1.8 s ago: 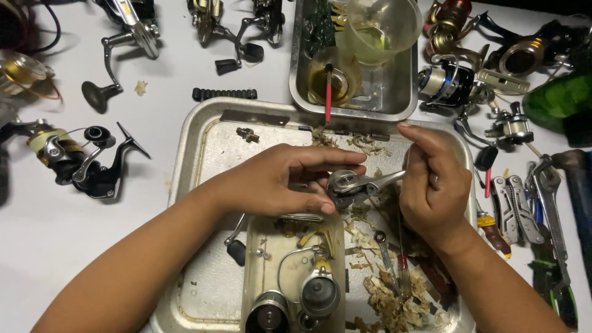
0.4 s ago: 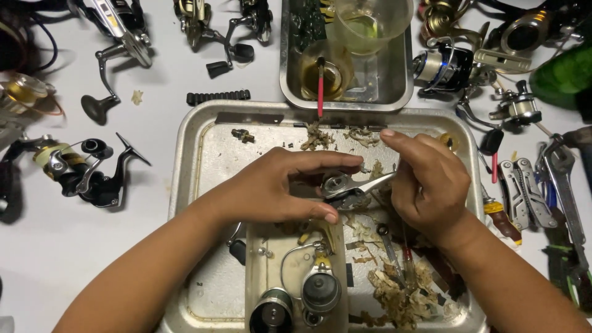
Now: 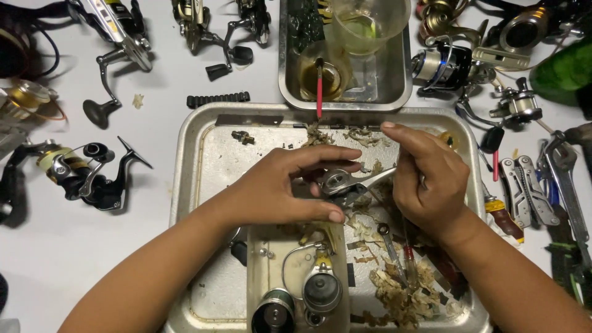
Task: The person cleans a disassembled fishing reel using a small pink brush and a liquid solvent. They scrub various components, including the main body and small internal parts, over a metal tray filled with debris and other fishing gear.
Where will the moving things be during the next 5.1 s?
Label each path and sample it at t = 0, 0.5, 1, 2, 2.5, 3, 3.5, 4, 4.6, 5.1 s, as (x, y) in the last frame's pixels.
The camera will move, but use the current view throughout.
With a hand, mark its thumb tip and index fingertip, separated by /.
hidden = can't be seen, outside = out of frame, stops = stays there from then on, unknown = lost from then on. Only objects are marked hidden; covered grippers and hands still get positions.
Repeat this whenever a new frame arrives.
silver fishing reel body: (348, 187) (351, 190) (349, 191) (354, 185) (354, 183) (351, 179) (349, 171) (356, 176) (352, 152) (347, 147)
left hand: (341, 221)/(358, 152) (336, 217)/(362, 164) (342, 217)/(363, 156) (336, 212)/(360, 152) (336, 206)/(361, 155) (339, 210)/(357, 146) (341, 210)/(350, 136) (336, 210)/(355, 154) (320, 171)/(345, 146) (248, 112)/(256, 76)
right hand: (408, 139)/(383, 125) (418, 141)/(393, 124) (408, 144)/(381, 131) (415, 138)/(384, 124) (422, 133)/(394, 117) (416, 141)/(394, 122) (413, 143)/(399, 127) (420, 146)/(410, 128) (392, 96)/(371, 73) (392, 78)/(373, 57)

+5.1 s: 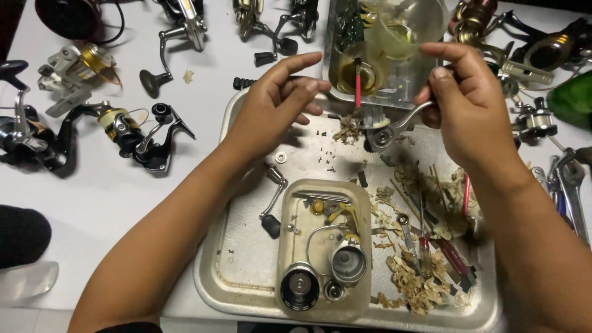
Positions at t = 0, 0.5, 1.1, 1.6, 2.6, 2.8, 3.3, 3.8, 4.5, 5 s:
silver fishing reel body: (387, 133) (387, 153) (343, 110) (329, 109) (290, 90) (287, 91) (286, 90) (286, 92) (288, 90) (289, 86)
left hand: (314, 85)/(319, 58) (384, 156)/(367, 110) (334, 109)/(342, 94) (320, 105)/(334, 94) (272, 64)/(305, 63) (267, 64)/(302, 63) (268, 64)/(301, 66) (269, 64)/(300, 68) (272, 63)/(305, 63) (272, 62)/(305, 62)
right hand: (438, 73)/(422, 54) (369, 74)/(354, 57) (402, 158)/(402, 150) (390, 164)/(390, 156) (403, 142)/(403, 137) (346, 206)/(345, 192) (311, 209)/(300, 190) (316, 212)/(336, 211) (332, 203)/(316, 195) (335, 216)/(315, 192)

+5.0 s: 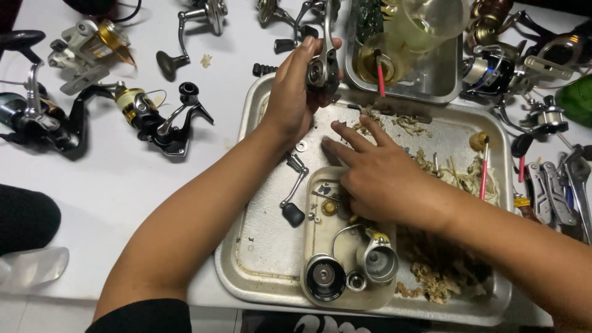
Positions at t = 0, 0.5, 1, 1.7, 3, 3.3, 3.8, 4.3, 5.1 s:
silver fishing reel body: (323, 67) (324, 64) (324, 66) (326, 63) (362, 97) (361, 96) (366, 98) stops
thin metal pin: hidden hidden hidden (384, 156) (416, 90) (406, 81) (384, 90) hidden hidden
left hand: (310, 39)/(339, 43) (311, 38)/(341, 42) (310, 38)/(341, 44) (314, 38)/(341, 39) (354, 90)/(379, 86) (355, 90)/(380, 85) (360, 93)/(381, 88) stops
right hand: (358, 202)/(336, 179) (355, 206)/(330, 176) (353, 208)/(324, 176) (390, 178)/(388, 161) (432, 100)/(430, 89) (425, 91)/(432, 75) (387, 109)/(402, 93) (390, 110)/(392, 100) (391, 112)/(392, 103)

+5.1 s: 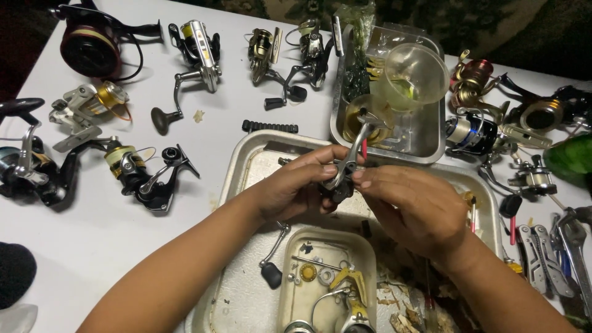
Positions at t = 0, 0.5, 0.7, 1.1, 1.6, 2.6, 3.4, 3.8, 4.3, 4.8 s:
silver fishing reel body: (345, 173) (345, 171) (342, 171) (342, 167) (342, 167) (324, 142) (321, 139) (319, 136) (320, 135) (340, 139)
thin metal pin: (337, 248) (337, 248) (337, 248) (337, 248) (337, 248) (337, 248) hidden hidden hidden (365, 180)
left hand: (337, 173)/(358, 163) (337, 171)/(355, 160) (340, 172)/(354, 159) (338, 169)/(347, 146) (341, 169)/(347, 143) (323, 143)/(323, 122) (319, 137)/(321, 125) (318, 137)/(321, 122) (319, 136)/(322, 121) (327, 145)/(335, 122)
right hand: (362, 194)/(362, 187) (362, 196)/(358, 189) (364, 195)/(365, 177) (360, 189)/(358, 181) (359, 187)/(358, 175) (416, 216)/(411, 205) (334, 260)/(325, 235) (335, 272)/(345, 260) (336, 276)/(326, 247) (377, 198)/(373, 186)

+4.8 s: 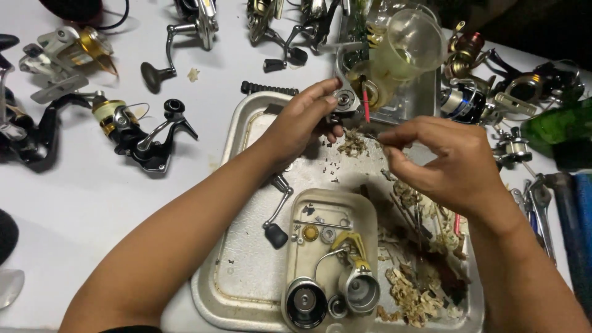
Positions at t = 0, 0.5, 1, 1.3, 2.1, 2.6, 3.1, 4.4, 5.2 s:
silver fishing reel body: (346, 98) (354, 98) (355, 100) (356, 101) (355, 101) (352, 106) (334, 107) (327, 114) (326, 99)
small pink brush: (457, 223) (457, 223) (457, 223) (457, 223) (457, 223) (457, 223) (457, 223) (469, 207) (541, 163)
thin metal pin: (372, 137) (371, 119) (365, 123) (364, 124) (382, 118) (384, 117) hidden hidden hidden
left hand: (335, 102)/(339, 82) (345, 106)/(345, 86) (344, 106)/(346, 88) (345, 107)/(347, 89) (340, 113)/(344, 83) (342, 118)/(350, 85) (320, 104)/(347, 88) (329, 105)/(340, 100) (316, 82)/(332, 95)
right hand: (385, 152)/(382, 140) (386, 123)/(384, 119) (377, 127)/(378, 118) (372, 130)/(376, 121) (382, 126)/(388, 106) (383, 126)/(386, 109) (486, 88)/(501, 58) (466, 201)/(458, 193) (504, 165)/(505, 158)

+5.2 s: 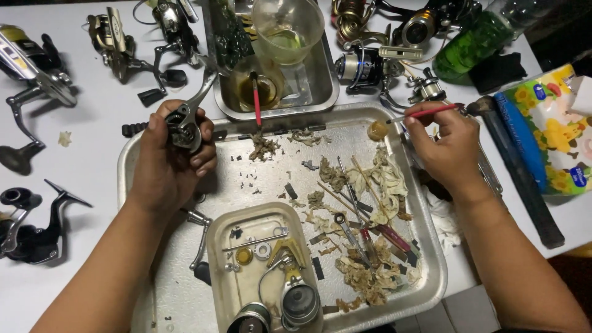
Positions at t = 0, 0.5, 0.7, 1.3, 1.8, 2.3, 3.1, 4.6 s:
silver fishing reel body: (184, 125) (191, 126) (193, 128) (195, 125) (192, 126) (213, 148) (229, 163) (238, 162)
small pink brush: (426, 112) (408, 117) (407, 119) (414, 120) (418, 117) (415, 118) (297, 144) (282, 188)
left hand: (157, 114)/(194, 116) (168, 120)/(200, 118) (170, 122)/(202, 119) (172, 123)/(203, 119) (169, 124)/(200, 117) (230, 167)/(226, 140) (253, 190)/(242, 144) (256, 184)/(247, 151)
right hand: (409, 118)/(408, 112) (395, 126)/(394, 120) (393, 127)/(391, 122) (402, 128)/(396, 125) (402, 124)/(400, 119) (394, 131)/(395, 121) (274, 163)/(268, 153) (279, 176)/(279, 175)

